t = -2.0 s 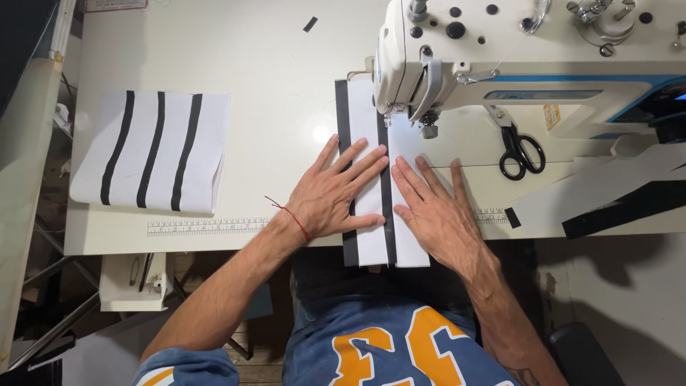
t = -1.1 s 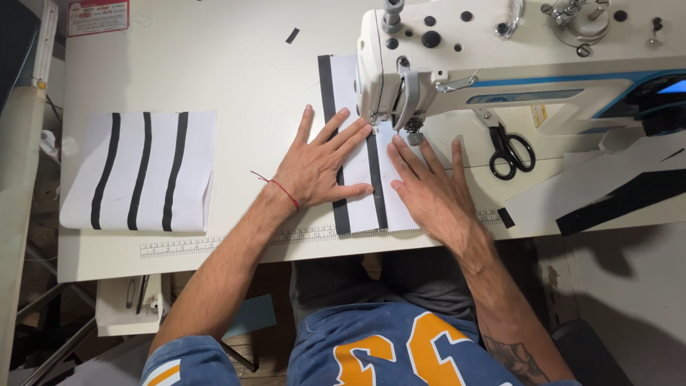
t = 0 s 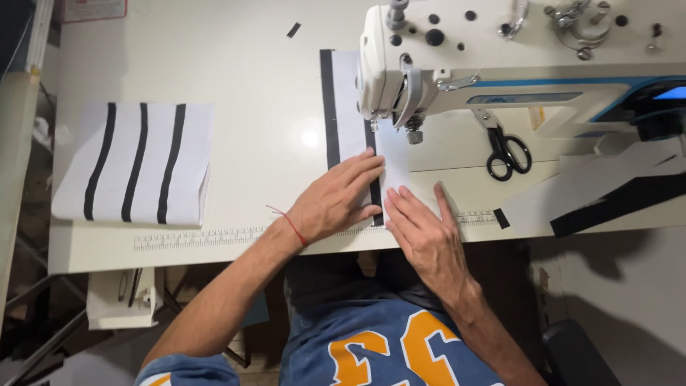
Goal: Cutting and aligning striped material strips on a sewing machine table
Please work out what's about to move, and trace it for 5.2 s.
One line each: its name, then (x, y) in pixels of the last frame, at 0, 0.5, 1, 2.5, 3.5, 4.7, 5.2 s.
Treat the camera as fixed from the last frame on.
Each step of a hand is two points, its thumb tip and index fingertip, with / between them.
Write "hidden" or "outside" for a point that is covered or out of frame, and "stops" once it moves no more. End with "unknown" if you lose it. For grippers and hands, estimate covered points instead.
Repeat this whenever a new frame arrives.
white fabric panel with two black stripes: (367, 139) (363, 138) (362, 115) (353, 66) (344, 42) (309, 62) (211, 149)
black-handled scissors: (498, 137) (498, 137) (498, 137) (498, 137) (498, 137) (477, 163) (340, 215)
left hand: (385, 215)/(384, 171) (372, 209)/(385, 170) (372, 189)/(383, 150) (369, 141)/(377, 104) (359, 119)/(372, 80) (304, 57)/(292, 47) (216, 144)/(194, 144)
right hand: (385, 224)/(382, 201) (381, 241)/(381, 214) (374, 228)/(380, 194) (371, 184)/(385, 148) (531, 167)/(577, 147) (481, 197)/(496, 171) (349, 227)/(328, 240)

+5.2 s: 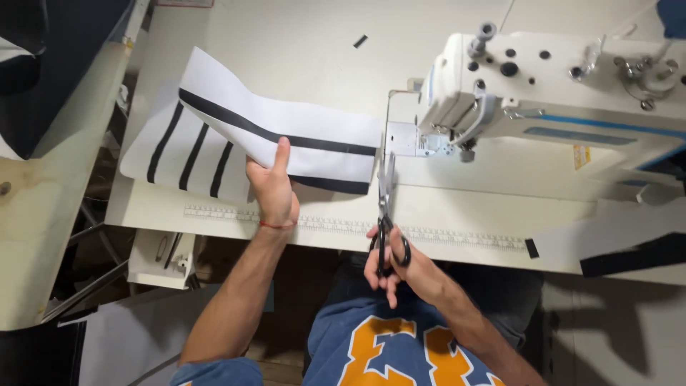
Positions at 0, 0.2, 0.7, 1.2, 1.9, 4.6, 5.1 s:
white fabric panel with two black stripes: (277, 134) (280, 131) (281, 140) (251, 162) (258, 169) (325, 240) (305, 283)
black-handled scissors: (385, 214) (380, 196) (383, 196) (417, 207) (441, 191) stops
plain white fabric strip: (606, 238) (606, 238) (606, 238) (606, 238) (606, 238) (588, 302) (352, 302)
left hand: (283, 131)/(261, 127) (287, 131)/(266, 130) (292, 148)/(266, 133) (259, 165)/(186, 113) (292, 154)/(280, 107) (393, 174)/(401, 157) (397, 257)/(393, 213)
right hand: (393, 227)/(366, 237) (387, 201)/(360, 219) (390, 205)/(366, 221) (411, 242)/(412, 226) (430, 231)/(434, 205) outside/(557, 244) (404, 202)/(454, 175)

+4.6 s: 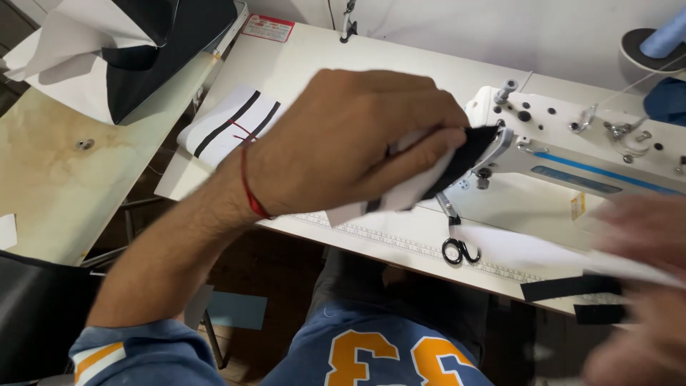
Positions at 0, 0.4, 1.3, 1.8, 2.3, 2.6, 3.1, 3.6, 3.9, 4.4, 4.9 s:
white fabric panel with two black stripes: (391, 188) (353, 240) (365, 292) (352, 242) (376, 220) (394, 220) (422, 232) (402, 219) (402, 217) (400, 212) (400, 212)
black-handled scissors: (453, 225) (453, 225) (453, 225) (453, 225) (453, 225) (453, 225) (483, 239) (506, 233) stops
plain white fabric strip: (573, 261) (407, 238) (369, 257) (373, 214) (417, 198) (438, 201) (463, 210) (443, 202) (446, 199) (442, 196) (440, 193)
left hand: (455, 137)/(452, 140) (439, 210)/(435, 188) (392, 248)/(387, 240) (386, 200)/(384, 196) (419, 179)/(415, 179) (427, 177)/(423, 174) (444, 194)/(439, 192) (432, 184)/(431, 180) (429, 178)/(431, 176) (430, 171)/(426, 170) (432, 171)/(429, 167)
right hand: outside/(553, 239) (435, 196)/(479, 177) (378, 291)/(388, 277) (387, 261)/(391, 259) (408, 247)/(412, 251) (421, 224)/(432, 199) (456, 235)/(468, 229) (431, 232)/(435, 216) (432, 228)/(437, 209) (431, 221)/(436, 204) (430, 221)/(435, 203)

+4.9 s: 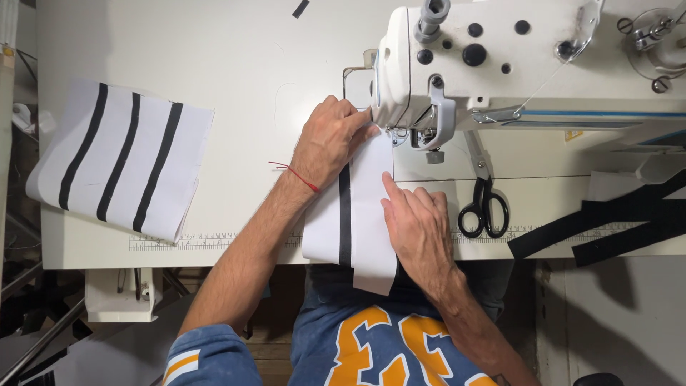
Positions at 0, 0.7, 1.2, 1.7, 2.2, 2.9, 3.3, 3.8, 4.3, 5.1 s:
white fabric panel with two black stripes: (345, 195) (344, 197) (344, 201) (342, 207) (342, 208) (343, 234) (344, 227) (346, 221) (345, 212) (347, 213)
plain white fabric strip: (371, 204) (369, 204) (371, 212) (373, 217) (372, 217) (373, 233) (373, 225) (374, 218) (373, 210) (376, 209)
left hand: (373, 124)/(369, 118) (372, 123)/(369, 116) (387, 186)/(387, 147) (389, 201)/(386, 152) (388, 203)/(386, 153) (389, 201)/(388, 155) (384, 193)/(382, 151) (383, 187)/(383, 147) (377, 124)/(367, 115) (365, 101)/(360, 112)
right hand: (383, 200)/(384, 174) (381, 200)/(381, 175) (382, 206)/(385, 193) (583, 196)/(633, 176) (564, 198)/(601, 177) (376, 292)/(403, 246) (379, 294)/(397, 290) (380, 297)/(391, 294) (379, 293)/(382, 290) (384, 292)/(385, 286)

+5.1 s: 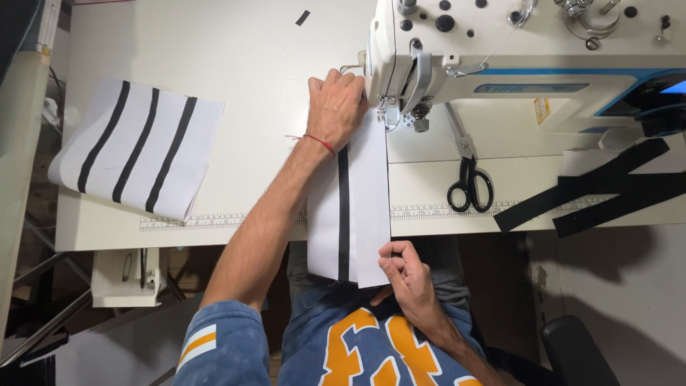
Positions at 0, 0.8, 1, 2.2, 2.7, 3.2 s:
white fabric panel with two black stripes: (344, 190) (345, 178) (343, 178) (343, 162) (345, 154) (344, 136)
plain white fabric strip: (370, 186) (370, 175) (369, 175) (368, 158) (372, 151) (370, 134)
left hand: (359, 91)/(354, 101) (368, 88)/(356, 90) (364, 82)/(351, 96) (353, 70)/(358, 79) (363, 56)/(362, 66) (359, 42)/(357, 53)
right hand: (380, 261)/(380, 257) (380, 249)/(380, 245) (378, 250)/(381, 247) (370, 237)/(382, 233) (376, 228)/(380, 208) (373, 213)/(379, 195)

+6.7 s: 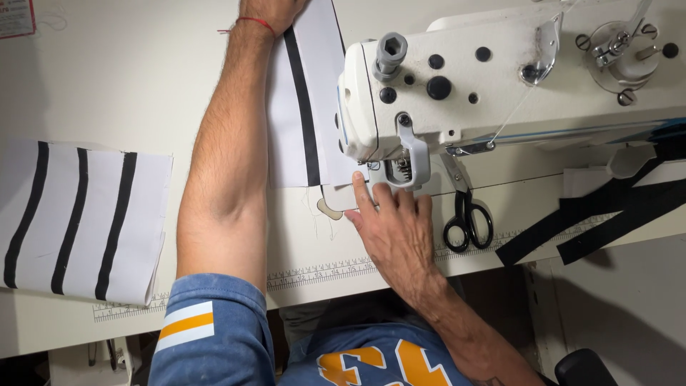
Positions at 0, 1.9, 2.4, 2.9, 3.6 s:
white fabric panel with two black stripes: (301, 86) hidden (179, 169) (141, 223) (138, 227)
black-handled scissors: (463, 195) (466, 203) (457, 228) (307, 256) (339, 185)
plain white fabric strip: (328, 77) hidden (189, 137) (146, 188) (159, 195)
right hand: (346, 210)/(358, 175) (468, 240)/(480, 214) (463, 269)/(474, 226) (310, 277)/(293, 283) (351, 232)/(341, 197)

